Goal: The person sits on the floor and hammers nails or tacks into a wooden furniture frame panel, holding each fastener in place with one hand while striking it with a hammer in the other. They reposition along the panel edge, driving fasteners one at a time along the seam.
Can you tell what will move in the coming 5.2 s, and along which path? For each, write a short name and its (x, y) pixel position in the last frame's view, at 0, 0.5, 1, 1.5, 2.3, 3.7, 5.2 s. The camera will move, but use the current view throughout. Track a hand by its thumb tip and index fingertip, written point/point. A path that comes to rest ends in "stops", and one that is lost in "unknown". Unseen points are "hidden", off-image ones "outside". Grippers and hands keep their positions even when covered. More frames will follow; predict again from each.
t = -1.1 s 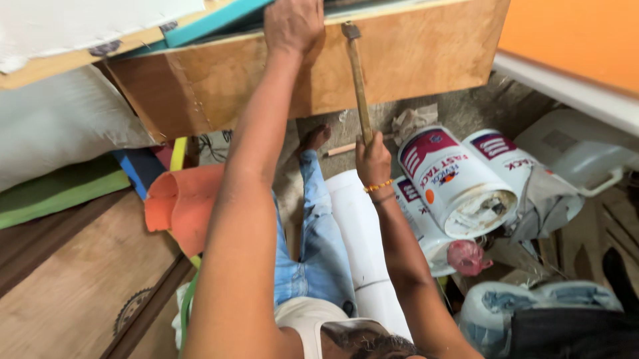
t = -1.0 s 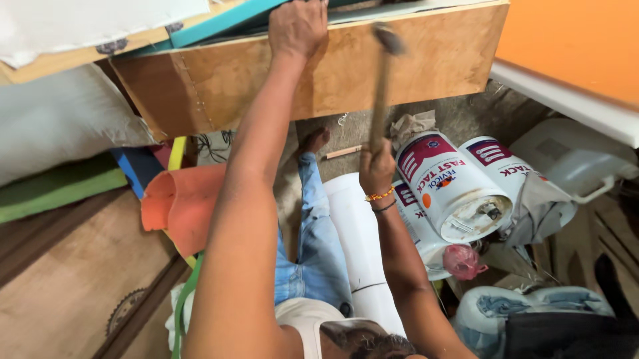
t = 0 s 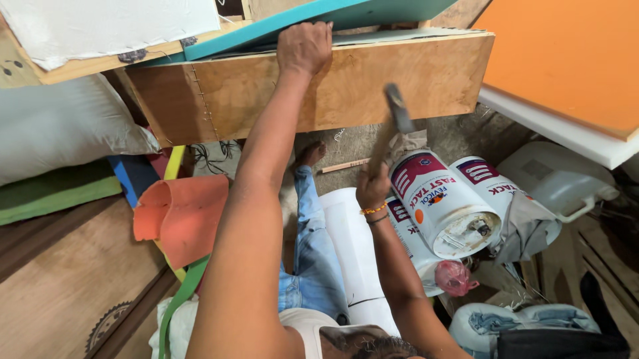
wooden-handled hammer: (386, 137) (361, 108) (398, 146) (372, 104) (391, 145) (329, 101) (300, 127)
handful of small nails: hidden hidden hidden hidden (327, 185) (265, 146) hidden
left hand: (332, 20)/(323, 36) (333, 19)/(323, 35) (334, 20)/(323, 36) (334, 19)/(324, 35) (328, 168)/(330, 170) (275, 160)/(278, 153) unknown
right hand: (364, 156)/(370, 153) (357, 147)/(365, 148) (366, 146)/(371, 142) (361, 144)/(371, 145) (353, 193)/(361, 189) (279, 154)/(288, 153) (299, 177)/(309, 169)

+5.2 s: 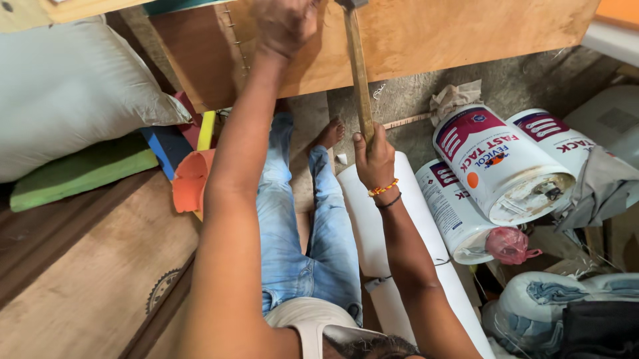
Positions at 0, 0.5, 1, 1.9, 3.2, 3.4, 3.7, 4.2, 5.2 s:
wooden-handled hammer: (358, 72) (352, 64) (373, 70) (383, 54) (399, 87) (406, 87) (389, 86) (346, 103) (399, 59)
right hand: (357, 134)/(368, 124) (355, 125)/(366, 122) (366, 127)/(376, 124) (359, 106)/(370, 105) (365, 145)/(374, 142) (364, 146)/(373, 143) (351, 156)/(362, 149) (326, 157)/(337, 151) (317, 126)/(333, 123)

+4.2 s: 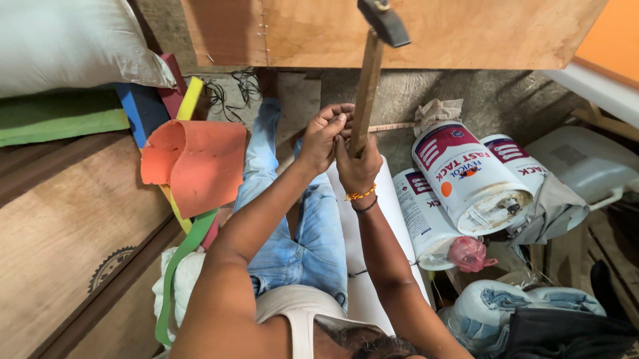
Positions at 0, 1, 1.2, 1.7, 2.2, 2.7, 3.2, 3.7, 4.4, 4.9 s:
wooden-handled hammer: (368, 84) (432, 48) (424, 44) (380, 56) (319, 38) (335, 36) (303, 25) (348, 26) (297, 22) (361, 123)
left hand: (342, 114)/(350, 108) (307, 71)/(309, 73) outside outside outside outside outside outside outside outside
right hand: (338, 136)/(351, 131) (336, 102)/(351, 102) (344, 105)/(358, 104) (336, 113)/(349, 107) (321, 99)/(334, 96) (327, 96)/(338, 90) (313, 85)/(325, 84) (313, 83)/(324, 85) (299, 66)/(299, 75) (358, 162)/(356, 157)

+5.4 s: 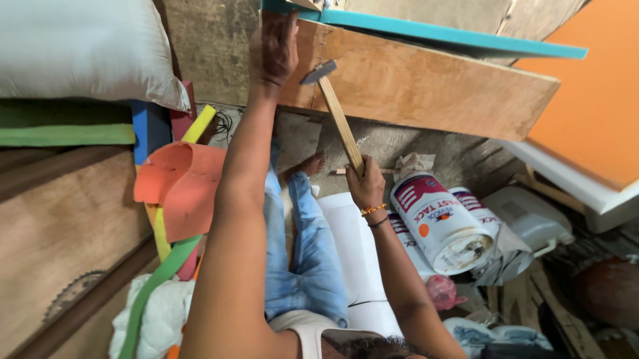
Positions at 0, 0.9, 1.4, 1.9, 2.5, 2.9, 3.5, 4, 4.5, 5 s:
wooden-handled hammer: (340, 122) (250, 95) (286, 97) (333, 96) (353, 101) (388, 104) (326, 123) (330, 130) (379, 108) (397, 86)
left hand: (296, 24)/(296, 5) (189, 140)/(186, 141) (223, 112)/(221, 111) (260, 27)/(245, 28) (265, 27)/(246, 25) (264, 28)/(244, 17) (253, 26)/(252, 31) (253, 27)/(251, 34) (257, 28)/(252, 28) (261, 36)/(246, 31)
right hand: (347, 165)/(360, 157) (260, 141)/(275, 135) (265, 146)/(280, 140) (331, 129)/(314, 123) (359, 127)/(341, 131) (396, 139)/(388, 137) (354, 154)/(363, 138) (361, 152)/(367, 139) (412, 129)/(421, 121) (431, 96)/(438, 88)

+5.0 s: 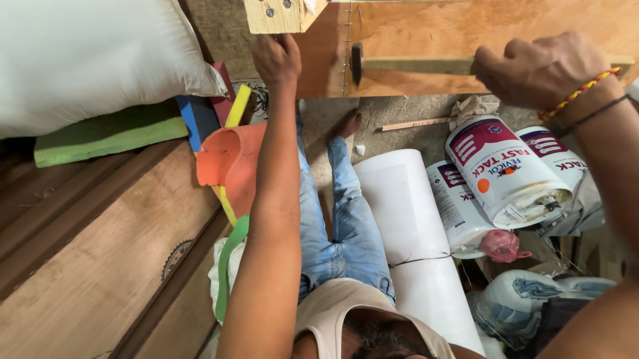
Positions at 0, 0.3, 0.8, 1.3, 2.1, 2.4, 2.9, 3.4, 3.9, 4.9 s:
wooden-handled hammer: (444, 65) (450, 50) (446, 61) (465, 70) (373, 129) (334, 110) (313, 104) (332, 106) (396, 101) (402, 101)
left hand: (284, 20)/(268, 16) (283, 21)/(269, 19) (284, 23)/(272, 23) (286, 22)/(269, 16) (292, 21)/(273, 6) (273, 13)/(262, 4) (271, 7)/outside (272, 11)/(268, 3) (280, 21)/(269, 27) (274, 20)/(266, 15)
right hand: (489, 74)/(498, 62) (499, 62)/(503, 53) (501, 71)/(508, 57) (516, 68)/(520, 56) (360, 158)/(348, 155) (311, 136)/(298, 131) (291, 120)/(278, 115) (302, 124)/(292, 121) (390, 125)/(380, 131) (389, 126)/(377, 132)

